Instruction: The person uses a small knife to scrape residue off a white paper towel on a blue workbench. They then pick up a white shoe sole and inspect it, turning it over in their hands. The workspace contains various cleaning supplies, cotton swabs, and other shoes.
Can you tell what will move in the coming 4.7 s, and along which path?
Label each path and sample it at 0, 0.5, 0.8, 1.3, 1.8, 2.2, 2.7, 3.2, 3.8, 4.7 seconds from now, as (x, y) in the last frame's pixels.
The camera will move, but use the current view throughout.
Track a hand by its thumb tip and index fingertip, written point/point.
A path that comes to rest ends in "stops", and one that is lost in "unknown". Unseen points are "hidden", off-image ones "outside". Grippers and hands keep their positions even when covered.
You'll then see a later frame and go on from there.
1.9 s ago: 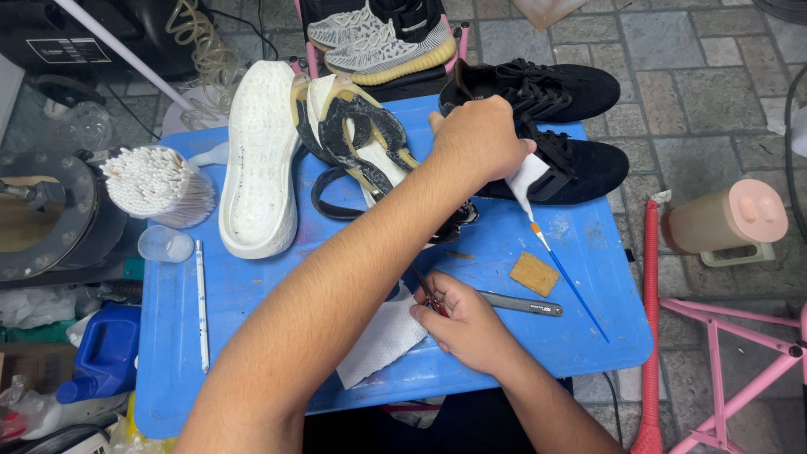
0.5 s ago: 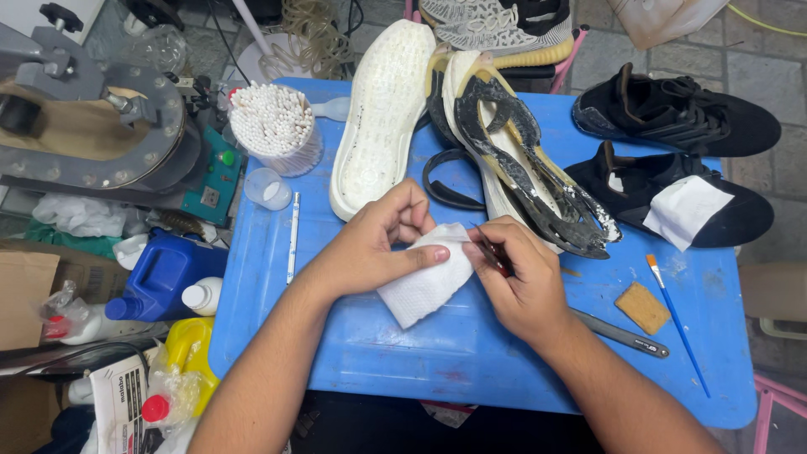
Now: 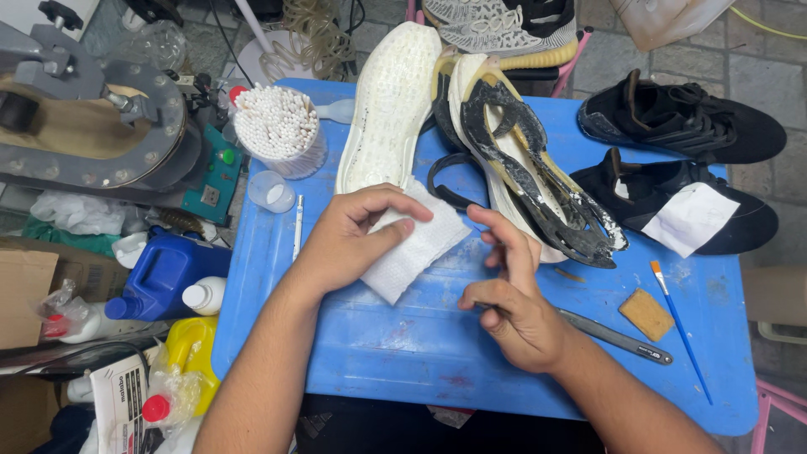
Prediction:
red-handled thread snips: (486, 257) (465, 256) (460, 261) (457, 260) (459, 261) (455, 263) (456, 262) (457, 262) (458, 265) (461, 270)
white paper towel piece: (416, 242) (419, 219) (427, 221) (443, 239) (444, 236) (455, 246) (465, 252) (467, 257) (468, 261) (467, 266)
left hand: (414, 228)/(428, 213) (428, 251)/(429, 188) (434, 262)/(439, 193) (449, 279)/(462, 207) (450, 279)/(461, 203) (457, 294)/(475, 215) (463, 304)/(487, 219) (468, 315)/(492, 224) (468, 322)/(495, 226) (464, 329)/(496, 232)
right hand: (484, 315)/(465, 300) (481, 266)/(456, 276) (474, 265)/(448, 276) (471, 263)/(465, 283) (472, 264)/(463, 284) (467, 266)/(468, 299) (470, 266)/(476, 305) (469, 266)/(470, 285) (469, 266)/(473, 289) (470, 270)/(475, 291)

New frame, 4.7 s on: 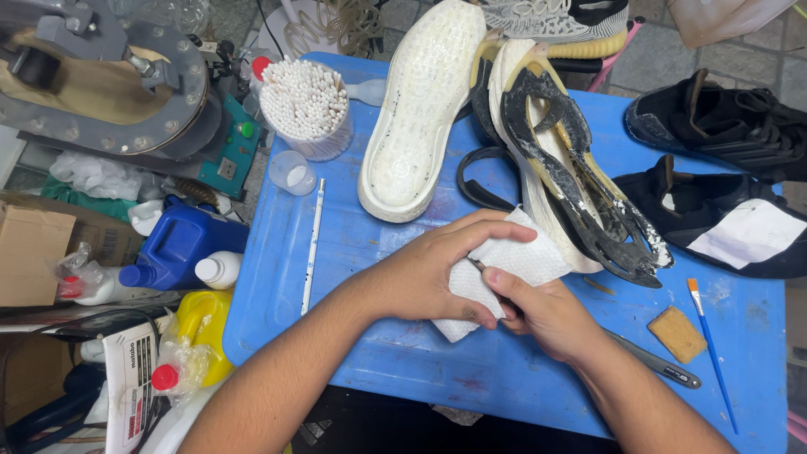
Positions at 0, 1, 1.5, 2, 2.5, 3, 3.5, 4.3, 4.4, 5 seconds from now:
red-handled thread snips: (484, 270) (485, 270) (485, 252) (554, 263) (507, 291) hidden hidden (549, 264) (546, 263) (509, 254)
white paper towel piece: (497, 269) (496, 269) (452, 266) (471, 269) (467, 320) (470, 316) (473, 311) (474, 259) (472, 254) (465, 227)
white paper towel half piece: hidden hidden (499, 210) (500, 221) (747, 191) (705, 201) (681, 206) stops
left hand: (490, 335)/(531, 235) (491, 337)/(531, 232) (481, 299)/(496, 193) (500, 254)/(496, 222) (688, 179)/(734, 158) (688, 189)/(689, 178) (625, 223)/(606, 189) (495, 279)/(491, 237) (497, 269)/(497, 249) (488, 237)/(477, 206)
right hand: (494, 271)/(498, 293) (497, 272)/(498, 291) (513, 267)/(501, 280) (497, 278)/(533, 262) (477, 296)/(479, 259) (471, 296)/(470, 265) (493, 285)/(494, 245) (499, 276)/(534, 268) (498, 277)/(530, 269) (517, 264)/(496, 270)

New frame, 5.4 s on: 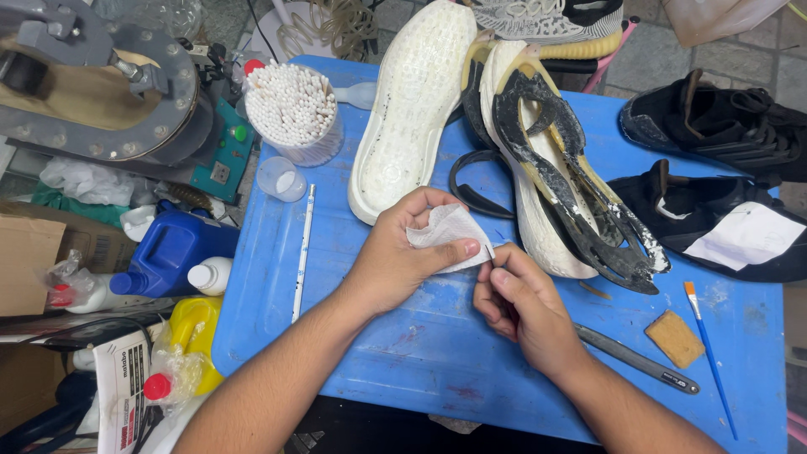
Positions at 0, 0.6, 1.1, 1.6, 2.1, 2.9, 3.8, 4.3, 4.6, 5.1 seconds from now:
left hand: (474, 246)/(463, 214) (475, 253)/(466, 217) (473, 251)/(462, 213) (472, 248)/(454, 211) (470, 248)/(453, 211) (473, 251)/(454, 204) (475, 253)/(453, 206) (476, 255)/(455, 207) (478, 261)/(459, 211) (478, 262)/(459, 213)

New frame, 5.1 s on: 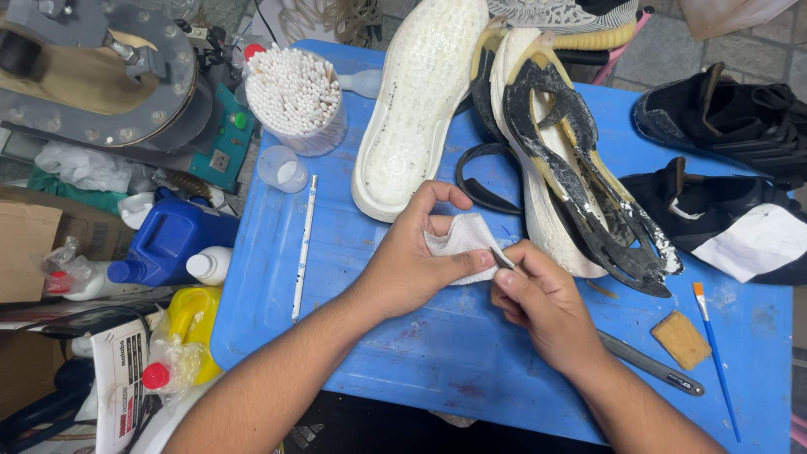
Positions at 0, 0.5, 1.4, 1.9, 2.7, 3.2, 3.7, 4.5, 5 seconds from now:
white paper towel piece: (467, 241) (467, 245) (467, 250) (470, 256) (469, 260) (472, 261) (473, 267) (476, 275) (476, 278)
left hand: (487, 259)/(468, 207) (488, 264)/(470, 208) (479, 246)/(458, 195) (484, 252)/(463, 201) (485, 256)/(463, 205) (485, 248)/(466, 197) (485, 252)/(464, 207) (487, 266)/(475, 226) (487, 265)/(478, 232)

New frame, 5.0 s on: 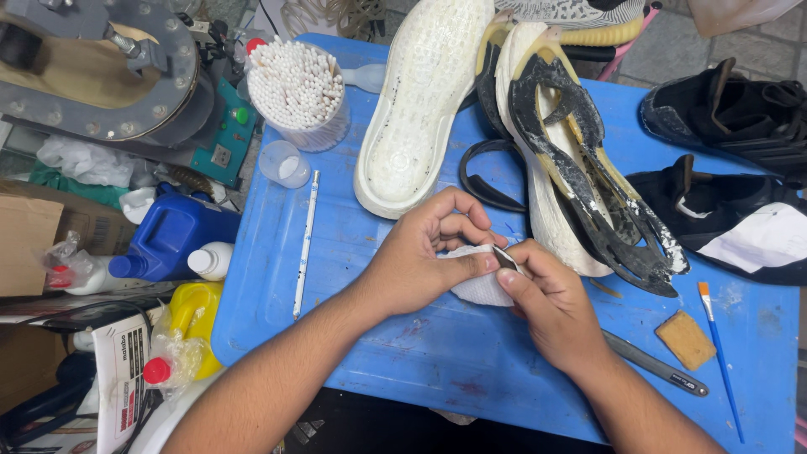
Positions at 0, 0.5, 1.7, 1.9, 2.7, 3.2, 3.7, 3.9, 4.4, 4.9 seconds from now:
red-handled thread snips: (506, 260) (508, 259) (504, 261) (515, 291) hidden hidden (501, 266) (548, 266) (555, 257) (513, 316)
white paper towel piece: (480, 275) (479, 281) (462, 241) (544, 232) (653, 221) (726, 214) stops
long white tissue strip: hidden hidden hidden hidden hidden hidden hidden (95, 369) (43, 376) outside
left hand: (491, 262)/(483, 229) (491, 259)/(494, 249) (473, 199)/(472, 195) (566, 199)/(553, 176) (706, 165)/(712, 164) (783, 187)/(799, 148) outside (55, 387)/(57, 383) (132, 376)/(112, 375) outside
right hand: (506, 273)/(498, 280) (508, 275)/(500, 276) (501, 269)/(490, 277) (479, 281)/(471, 253) (469, 299)/(460, 259) (472, 292)/(464, 260) (510, 280)/(507, 241) (543, 282)/(522, 255) (522, 265)/(514, 233) (495, 334)/(496, 276)

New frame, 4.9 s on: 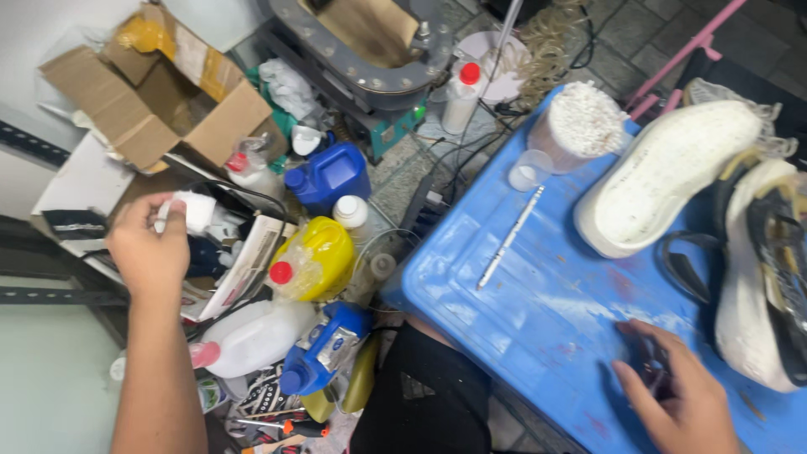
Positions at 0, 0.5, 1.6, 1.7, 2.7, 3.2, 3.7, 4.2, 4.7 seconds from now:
red-handled thread snips: (652, 363) (727, 371) outside outside (719, 338) (711, 322) (751, 335) (689, 324) (678, 324)
long white tissue strip: (187, 212) (645, 348) (682, 335) (681, 335) (583, 371) (559, 414) (544, 316) (583, 352) (584, 359)
left hand: (178, 205)/(172, 203) (700, 348)/(712, 322) (647, 357)/(638, 340) (627, 342)/(622, 330) (555, 267)/(551, 251) (503, 300)/(506, 279) (405, 197)/(396, 184) (687, 343)/(688, 325) (695, 343)/(685, 322)
right hand: (624, 373)/(647, 324) (691, 374)/(685, 340) outside outside (700, 339)/(721, 323) (673, 312)/(645, 307) (694, 329)/(711, 328) (646, 325)/(654, 328) (632, 325)/(639, 326)

